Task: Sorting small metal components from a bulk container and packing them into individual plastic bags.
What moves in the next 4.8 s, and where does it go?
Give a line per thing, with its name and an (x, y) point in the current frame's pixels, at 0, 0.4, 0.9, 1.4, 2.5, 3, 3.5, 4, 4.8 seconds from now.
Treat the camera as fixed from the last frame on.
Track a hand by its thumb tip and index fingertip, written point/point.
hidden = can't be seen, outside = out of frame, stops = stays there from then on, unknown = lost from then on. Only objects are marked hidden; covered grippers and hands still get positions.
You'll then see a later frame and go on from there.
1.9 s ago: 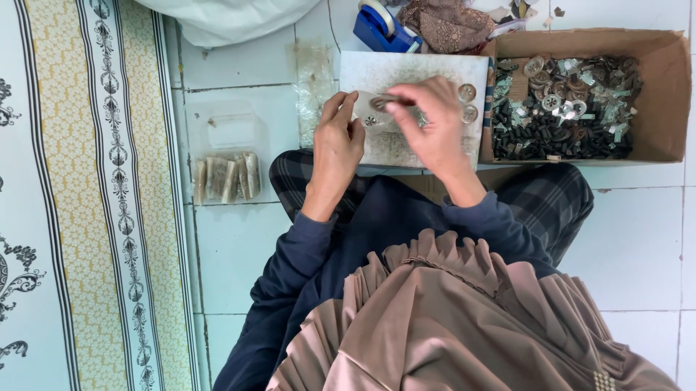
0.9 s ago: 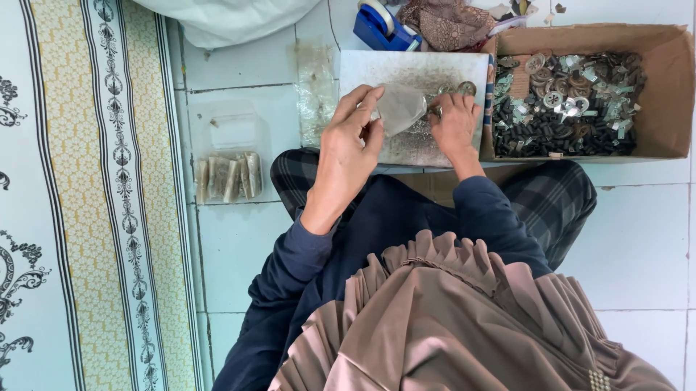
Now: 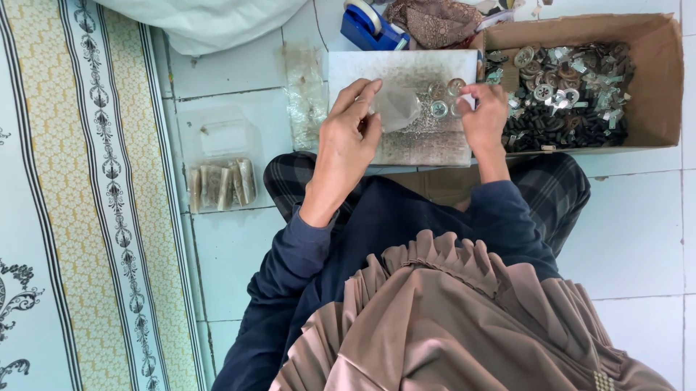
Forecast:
clear plastic bag: (396, 109) (398, 106) (383, 104) (399, 99) (387, 99) (400, 98) (395, 99) (380, 106) (386, 97)
round metal disc: (438, 109) (440, 109) (430, 84) hidden hidden hidden hidden hidden hidden
round metal disc: (459, 109) (459, 108) (460, 107) (460, 106) (421, 86) hidden hidden hidden hidden
round metal disc: (456, 87) (456, 87) (456, 87) (456, 87) (456, 87) (456, 87) (454, 90) (378, 88) hidden
left hand: (373, 115)/(377, 82) (374, 117)/(375, 84) (361, 112)/(361, 84) (376, 110)/(379, 76) (367, 108)/(367, 78) (379, 110)/(384, 76) (372, 108)/(375, 73) (360, 103)/(360, 73) (363, 106)/(365, 72)
right hand: (458, 100)/(465, 91) (436, 118)/(449, 105) (431, 91)/(445, 80) (468, 104)/(477, 91) (424, 90)/(440, 84) (460, 85)/(469, 73) (457, 93)/(466, 90) (393, 90)/(400, 76) (434, 80)/(440, 79)

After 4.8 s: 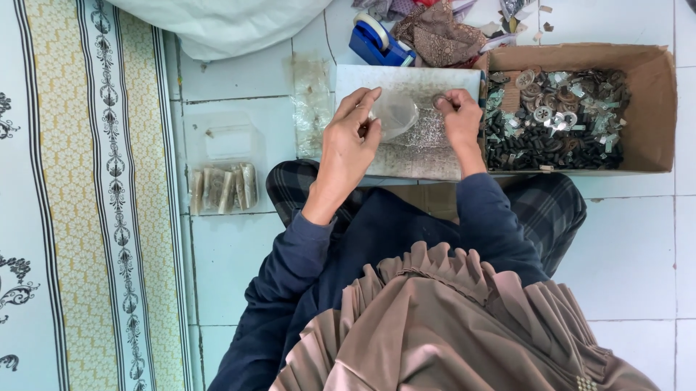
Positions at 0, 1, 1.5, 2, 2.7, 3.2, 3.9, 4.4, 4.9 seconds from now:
clear plastic bag: (395, 114) (371, 116) (385, 110) (399, 134) (397, 142) (398, 144) (398, 142) (399, 146) (395, 142)
left hand: (372, 121)/(376, 90) (313, 101)/(328, 81) (338, 132)/(339, 116) (393, 145)/(398, 134) (377, 148)/(382, 136) (373, 146)/(377, 138) (378, 178)/(391, 156) (387, 183)/(394, 174) (377, 160)/(378, 161)
right hand: (439, 99)/(445, 98) (384, 99)/(385, 102) (397, 136)/(398, 134) (411, 175)/(398, 171) (409, 131)/(395, 118) (423, 137)/(407, 120) (433, 171)/(410, 154) (411, 184)/(407, 172) (410, 152)/(414, 150)

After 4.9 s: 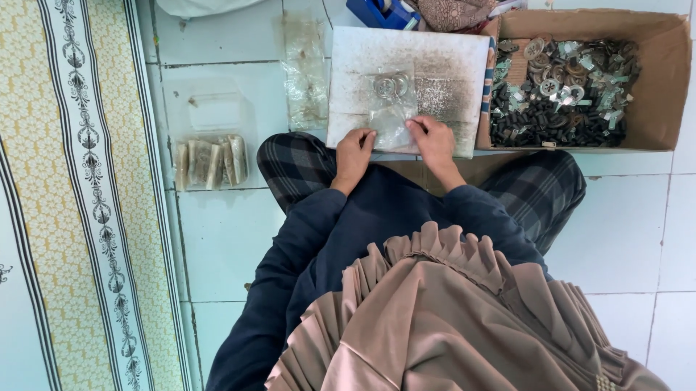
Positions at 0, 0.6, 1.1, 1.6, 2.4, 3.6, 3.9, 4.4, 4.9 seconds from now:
clear plastic bag: (391, 112) (395, 103) (390, 97) (391, 100) (394, 96) (392, 115) stops
left hand: (373, 131)/(374, 132) (405, 151)/(395, 113) (397, 150)/(393, 117) (391, 142)/(386, 130) (373, 112)/(377, 101) (380, 140)/(376, 138) (375, 132)/(374, 129) (379, 139)/(375, 131) (378, 131)/(371, 130)
right hand: (407, 123)/(411, 121) (408, 112)/(415, 115) (398, 123)/(398, 108) (404, 136)/(404, 121) (406, 108)/(412, 99) (408, 135)/(411, 133) (408, 127)/(412, 125) (402, 138)/(408, 124) (406, 128)/(407, 122)

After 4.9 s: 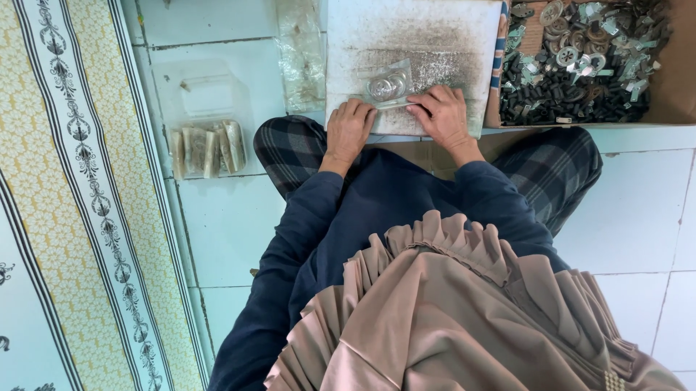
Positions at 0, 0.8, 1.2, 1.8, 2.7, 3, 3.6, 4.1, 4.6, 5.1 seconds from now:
piece of clear tape: hidden hidden hidden hidden outside outside (430, 15) (406, 85) (404, 89) hidden
left hand: (377, 110)/(370, 109) (403, 125)/(399, 96) (407, 133)/(398, 98) (408, 130)/(397, 96) (404, 130)/(394, 96) (403, 128)/(392, 94) (406, 130)/(396, 97) (408, 130)/(398, 96) (410, 131)/(399, 97) (400, 127)/(394, 98)
right hand: (407, 106)/(408, 99) (405, 93)/(414, 91) (407, 94)/(416, 86) outside outside outside/(428, 4) (438, 13)/(431, 16) (403, 82)/(405, 81) (405, 92)/(417, 73) (398, 88)/(411, 81)

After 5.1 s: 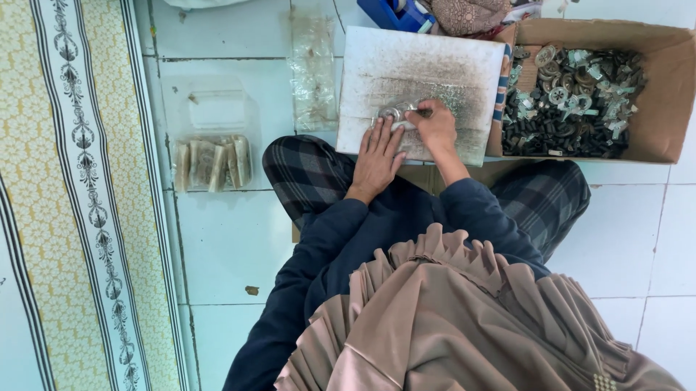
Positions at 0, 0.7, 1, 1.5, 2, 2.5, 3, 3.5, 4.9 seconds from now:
clear plastic bag: (398, 116) (320, 136) (240, 167) (210, 171) (210, 163) stops
brown patterned cloth: (468, 15) (468, 15) (468, 15) (468, 15) outside outside (443, 101) (470, 84) outside
left hand: (407, 151)/(404, 125) (309, 145)/(291, 130) (231, 180)/(214, 176) (218, 182)/(202, 176) (408, 85)/(415, 79) (424, 69)/(433, 69) (458, 96)/(474, 100) (517, 86)/(491, 61) (533, 67)/(548, 48)
right hand: (406, 114)/(418, 109) (321, 120)/(323, 106) (239, 160)/(229, 151) (257, 139)/(248, 133) (464, 28)/(467, 16) (479, 3)/(485, 6) (483, 82)/(473, 59) (524, 75)/(499, 60) (576, 89)/(590, 76)

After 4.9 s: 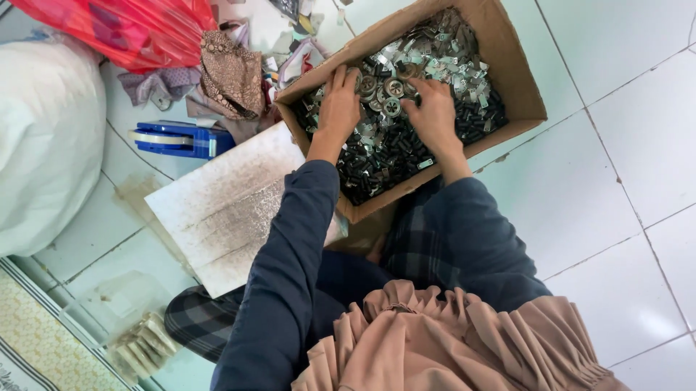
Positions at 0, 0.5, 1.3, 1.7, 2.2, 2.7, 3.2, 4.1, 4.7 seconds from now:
round metal disc: hidden hidden hidden (374, 94) (365, 156) (364, 148) (371, 154) (238, 198) (234, 209)
left hand: (356, 96)/(356, 69) (371, 113)/(368, 71) (368, 90)/(372, 76) (367, 93)/(374, 80) (363, 165)/(368, 157) (349, 166)/(353, 152) (360, 174)/(367, 157) (221, 224)/(210, 217) (350, 180)/(347, 166)
right hand: (402, 101)/(410, 77) (387, 109)/(390, 73) (388, 101)/(381, 72) (393, 84)/(382, 75) (374, 171)/(358, 158) (371, 163)/(367, 154) (367, 170)/(372, 163) (231, 214)/(224, 209) (361, 161)/(352, 146)

